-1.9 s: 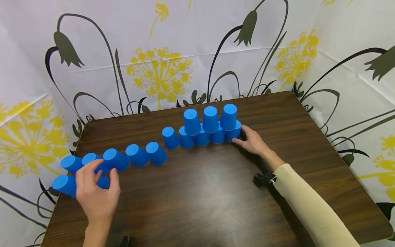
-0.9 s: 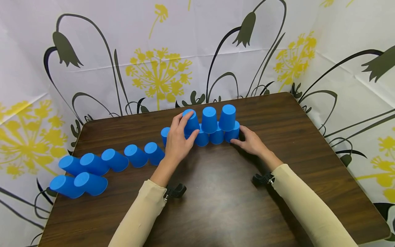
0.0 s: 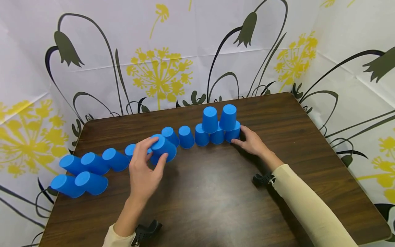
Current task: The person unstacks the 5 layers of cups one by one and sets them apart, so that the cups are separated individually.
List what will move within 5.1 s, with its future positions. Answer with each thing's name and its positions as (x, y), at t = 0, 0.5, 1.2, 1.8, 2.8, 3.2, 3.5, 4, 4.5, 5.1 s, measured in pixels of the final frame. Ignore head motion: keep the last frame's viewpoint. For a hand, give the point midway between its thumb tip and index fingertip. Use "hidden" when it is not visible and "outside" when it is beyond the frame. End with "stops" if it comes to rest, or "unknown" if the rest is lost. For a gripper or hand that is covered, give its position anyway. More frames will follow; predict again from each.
blue plastic cup: (164, 148) (109, 180) (113, 177) stops
blue plastic cup: (210, 119) (210, 119) (210, 119) (210, 119) (210, 119) (210, 119) (211, 119) (212, 118) (189, 134) (133, 171)
left hand: (156, 146) (103, 174) (104, 173) (103, 173) (184, 146) (205, 125) (206, 119) (205, 118) (182, 135) (127, 170)

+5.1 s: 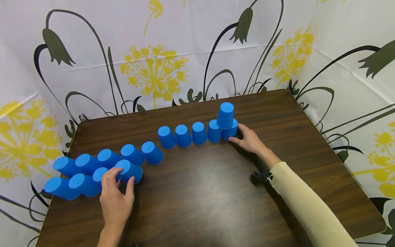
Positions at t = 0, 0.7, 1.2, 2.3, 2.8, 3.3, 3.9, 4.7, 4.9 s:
blue plastic cup: (226, 115) (226, 115) (226, 115) (226, 115) (227, 115) (224, 117) (168, 156) (152, 169) (152, 169)
left hand: (123, 172) (122, 173) (120, 173) (210, 131) (222, 113) (217, 117) (163, 154) (146, 167) (145, 168)

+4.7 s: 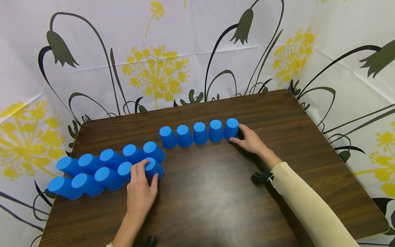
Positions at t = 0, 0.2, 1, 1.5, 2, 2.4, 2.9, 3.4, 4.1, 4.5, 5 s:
blue plastic cup: (168, 137) (168, 137) (168, 137) (168, 137) (171, 136) (171, 137) (139, 147) (107, 173) (61, 210) stops
left hand: (147, 167) (147, 167) (145, 165) (162, 139) (166, 133) (164, 131) (124, 141) unknown

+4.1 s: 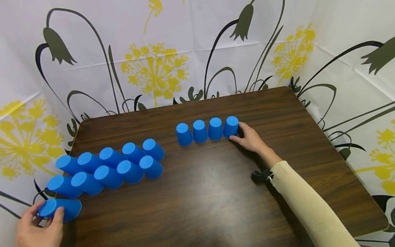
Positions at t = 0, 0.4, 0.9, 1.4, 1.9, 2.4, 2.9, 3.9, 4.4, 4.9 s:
blue plastic cup: (185, 134) (185, 134) (185, 134) (186, 134) (186, 134) (184, 142) (122, 181) (86, 204) (86, 203) (82, 200)
left hand: (43, 206) (36, 199) (167, 153) (181, 132) (179, 130) (177, 138) (116, 177) (72, 201) (69, 202) unknown

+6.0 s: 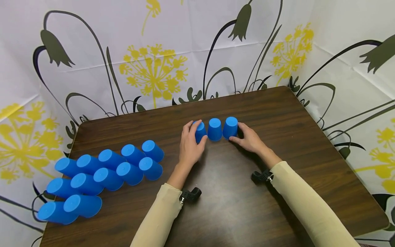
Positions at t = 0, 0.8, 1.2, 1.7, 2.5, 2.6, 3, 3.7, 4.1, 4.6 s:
blue plastic cup: (201, 132) (197, 141) (179, 174) (107, 200) (106, 199) (106, 199) (104, 199) (101, 199) stops
left hand: (196, 128) (192, 137) (171, 172) (101, 194) (97, 194) (96, 195) (93, 196) (156, 177) (192, 155) (208, 131)

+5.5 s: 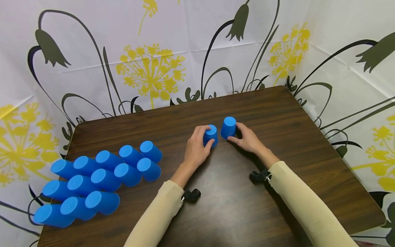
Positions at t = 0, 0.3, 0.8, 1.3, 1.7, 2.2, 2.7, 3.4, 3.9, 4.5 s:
blue plastic cup: (210, 135) (205, 147) (166, 190) (125, 197) stops
blue plastic cup: (228, 128) (228, 128) (228, 128) (228, 128) (228, 128) (228, 128) (227, 130) (193, 157) (162, 183) (150, 187)
left hand: (205, 134) (199, 147) (159, 188) (118, 196) stops

